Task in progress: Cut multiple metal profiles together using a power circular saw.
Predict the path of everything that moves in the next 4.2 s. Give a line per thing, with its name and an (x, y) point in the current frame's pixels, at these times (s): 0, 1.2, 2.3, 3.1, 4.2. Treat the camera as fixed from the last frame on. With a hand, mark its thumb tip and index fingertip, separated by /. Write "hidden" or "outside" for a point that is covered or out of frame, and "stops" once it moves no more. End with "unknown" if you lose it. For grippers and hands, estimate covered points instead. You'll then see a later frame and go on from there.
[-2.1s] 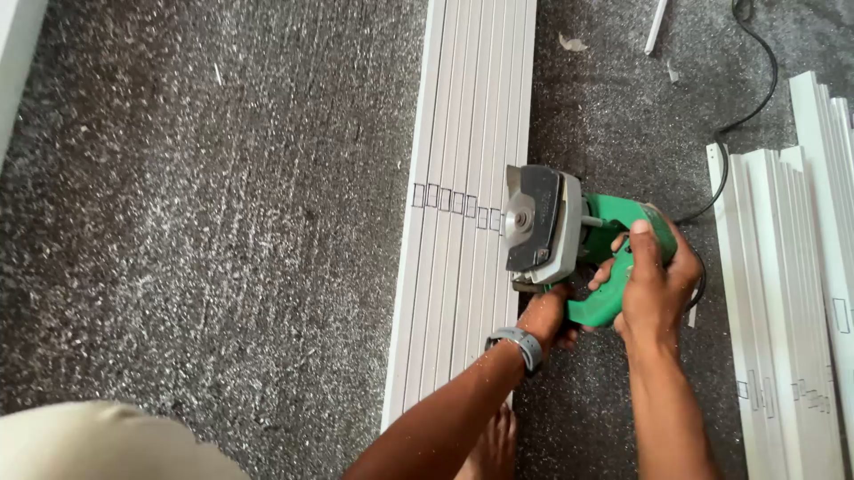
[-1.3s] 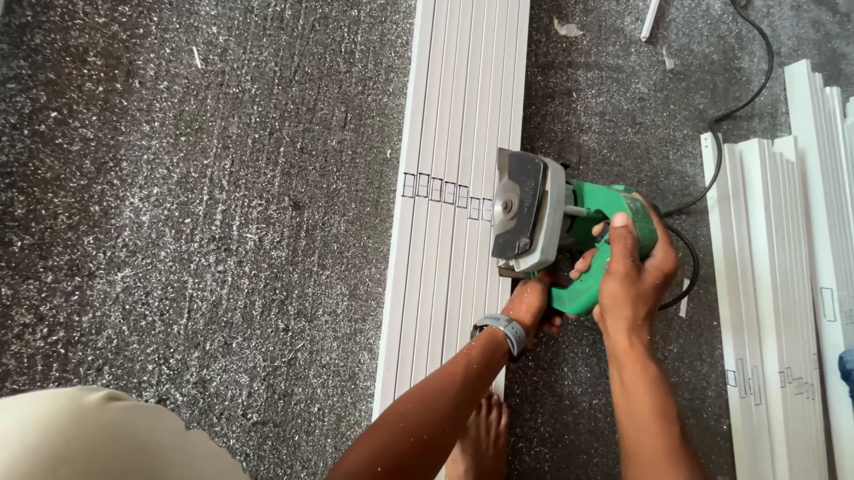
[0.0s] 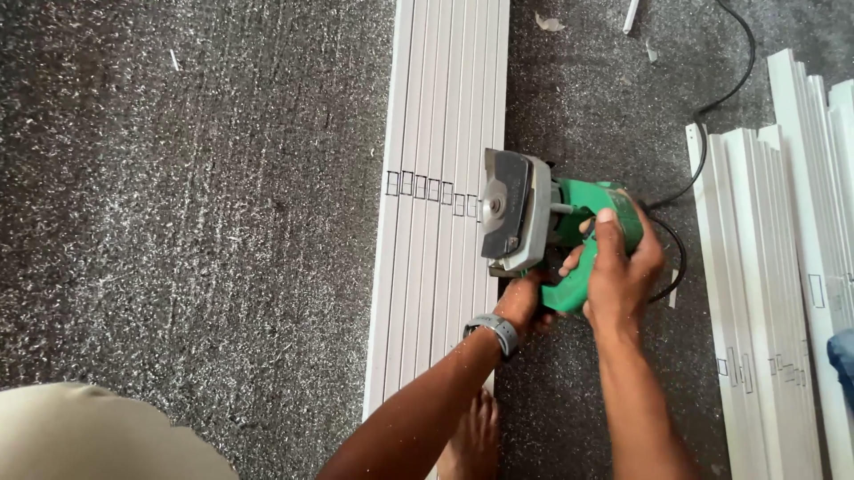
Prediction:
left hand: (541, 270)/(556, 288) (545, 274)/(562, 287) (541, 274)/(559, 288) (539, 264)/(556, 276) (536, 261)/(554, 269)

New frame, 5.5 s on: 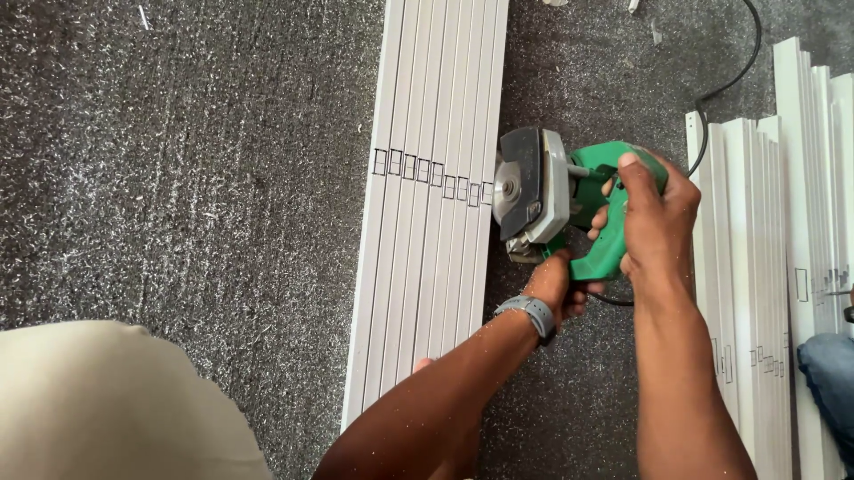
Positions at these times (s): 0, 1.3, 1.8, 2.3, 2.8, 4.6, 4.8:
green circular saw: (568, 200) (596, 178) (618, 201) (652, 189) stops
left hand: (566, 250)/(592, 268) (580, 229)/(611, 263) (520, 338)/(506, 306) (380, 319)/(324, 272) (412, 288)/(376, 226) (412, 277)/(403, 220) (421, 250)/(397, 190)
right hand: (626, 158)/(613, 157) (687, 152)/(663, 150) (723, 204)/(707, 206) (504, 341)/(532, 310) (505, 343)/(537, 319) (466, 350)/(502, 340) (486, 322)/(521, 319)

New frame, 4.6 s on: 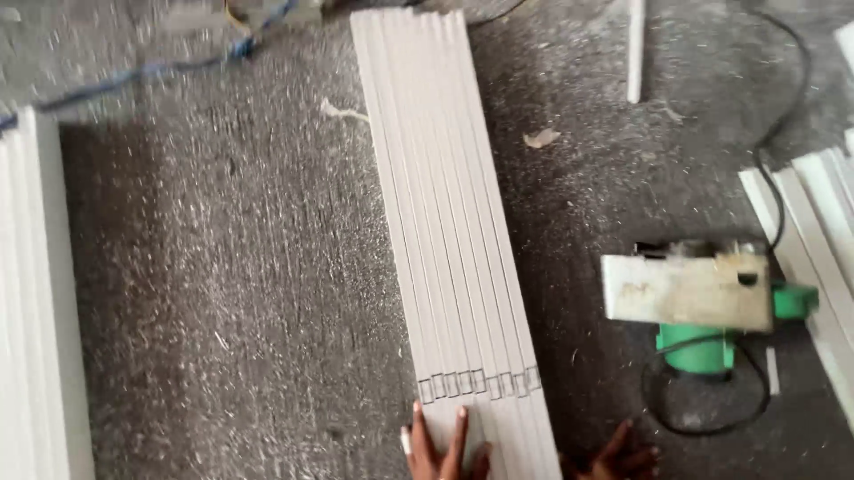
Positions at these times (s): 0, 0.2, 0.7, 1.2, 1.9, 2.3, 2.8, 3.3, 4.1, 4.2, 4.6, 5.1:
white metal profile: (426, 391) (426, 391) (421, 367) (468, 326) (457, 352) (430, 337) (411, 361) (411, 361) outside (364, 457) outside outside
white metal profile: (439, 387) (439, 387) (434, 380) (479, 346) (479, 403) (479, 403) (457, 417) (440, 479) outside outside outside outside
white metal profile: (451, 385) (451, 385) (443, 412) (477, 421) outside outside outside outside outside outside outside (427, 476)
white metal profile: (464, 383) (464, 383) (457, 410) (490, 417) outside stops
white metal profile: (478, 381) (478, 381) (471, 411) (502, 420) outside stops
white metal profile: (494, 388) (494, 388) (486, 427) (515, 435) outside stops
white metal profile: (506, 384) (506, 384) (500, 424) (529, 431) outside stops
white metal profile: (520, 385) (520, 385) (515, 392) (558, 356) (591, 421) stops
white metal profile: (532, 379) (532, 379) (529, 387) (570, 357) (604, 414) stops
left hand: (484, 447)/(460, 405) (482, 427)/(446, 388) (470, 474)/(424, 431) (525, 428)/(483, 382) outside/(415, 418) outside outside outside outside outside/(459, 473) outside/(444, 449) outside/(454, 439)
right hand: (570, 457)/(606, 433) (574, 439)/(614, 418) outside (576, 452)/(620, 443) outside/(503, 474) outside/(465, 468) (481, 479)/(527, 463) outside unknown

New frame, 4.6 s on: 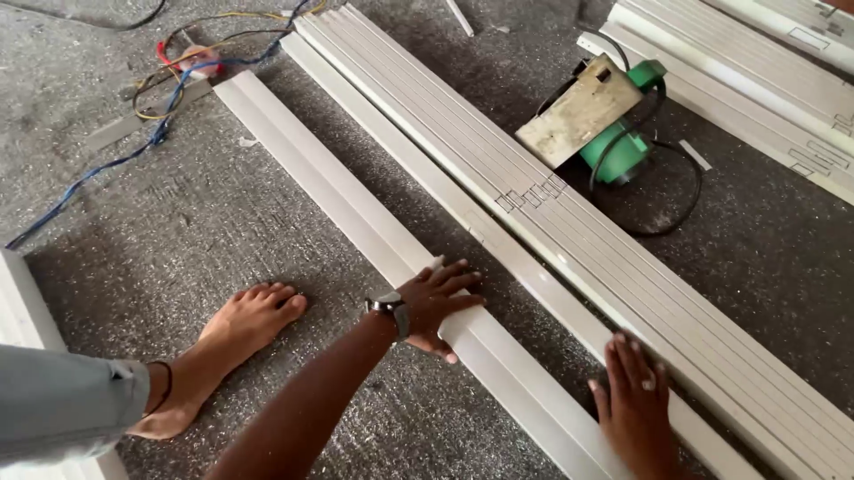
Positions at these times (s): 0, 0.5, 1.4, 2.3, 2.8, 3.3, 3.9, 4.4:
white metal profile: (478, 224) (444, 245) (456, 267) stops
white metal profile: (504, 204) (504, 204) (488, 248) (475, 253) stops
white metal profile: (515, 199) (515, 199) (515, 199) (511, 233) (504, 251) stops
white metal profile: (530, 199) (530, 199) (530, 199) (530, 199) (530, 199) (514, 203) (516, 230) (516, 230)
white metal profile: (539, 193) (539, 193) (539, 193) (539, 193) (539, 193) (539, 193) (532, 175) (521, 197)
left hand: (448, 372)/(482, 302) (458, 362)/(482, 283) (479, 395)/(504, 316) (476, 399)/(504, 316) (560, 360)/(551, 267) (536, 380)/(540, 320) (534, 372)/(537, 314) (537, 370)/(539, 312)
right hand: (594, 383)/(612, 343) (603, 423)/(603, 397) (630, 392)/(625, 369) (621, 348)/(636, 314) (645, 351)/(667, 319) (630, 328)/(651, 304) (657, 334)/(687, 301) (665, 338)/(670, 317)

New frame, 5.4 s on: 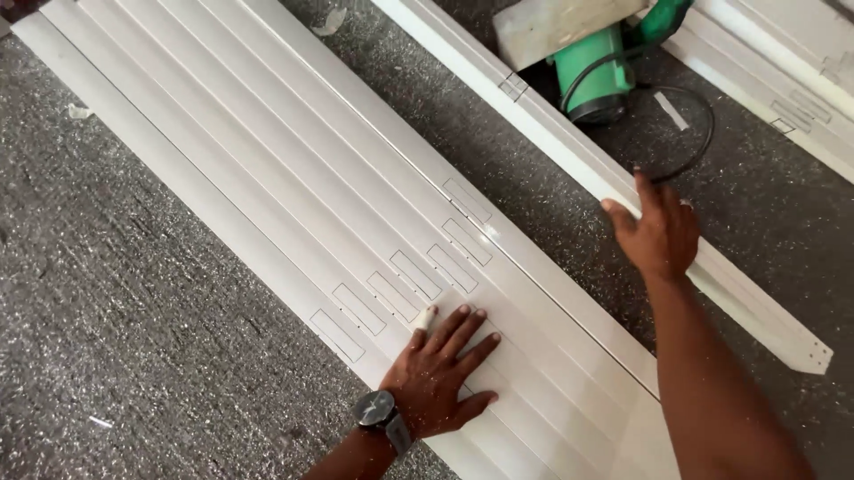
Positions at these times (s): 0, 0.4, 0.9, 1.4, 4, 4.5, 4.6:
green circular saw: (580, 43) (580, 43) (580, 43) (580, 43) (602, 63) (640, 301) (643, 316)
white metal profile: (511, 89) (534, 165) (498, 183) (529, 172) stops
white metal profile: (520, 81) (549, 146) (549, 146) (525, 158) (602, 184) stops
right hand: (608, 203)/(641, 170) (636, 288)/(654, 250) (590, 303)/(593, 270) (640, 284)/(648, 260) (586, 23)/(560, 29) (537, 214)/(513, 141) (534, 214)/(512, 136)

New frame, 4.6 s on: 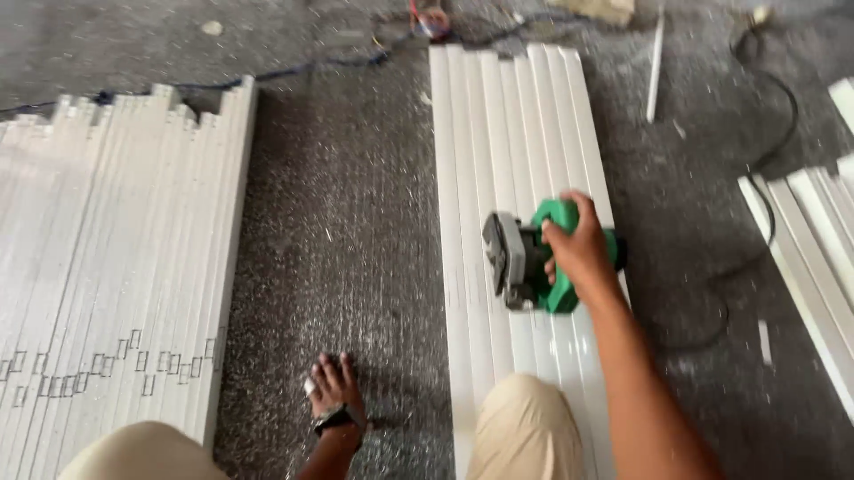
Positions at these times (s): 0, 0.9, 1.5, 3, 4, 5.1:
green circular saw: (542, 256) (494, 225) (495, 203) (529, 182) (544, 195) (531, 232)
left hand: (371, 432)/(339, 354) (341, 374)/(328, 332) (362, 366)/(349, 343) (505, 427)/(545, 449) (530, 436)/(534, 474) (619, 367)/(632, 378)
right hand: (545, 227)/(562, 195) (522, 205)/(542, 168) (535, 187)/(556, 155) (551, 122)/(551, 116) (561, 131)/(562, 118) (563, 177)/(564, 174)

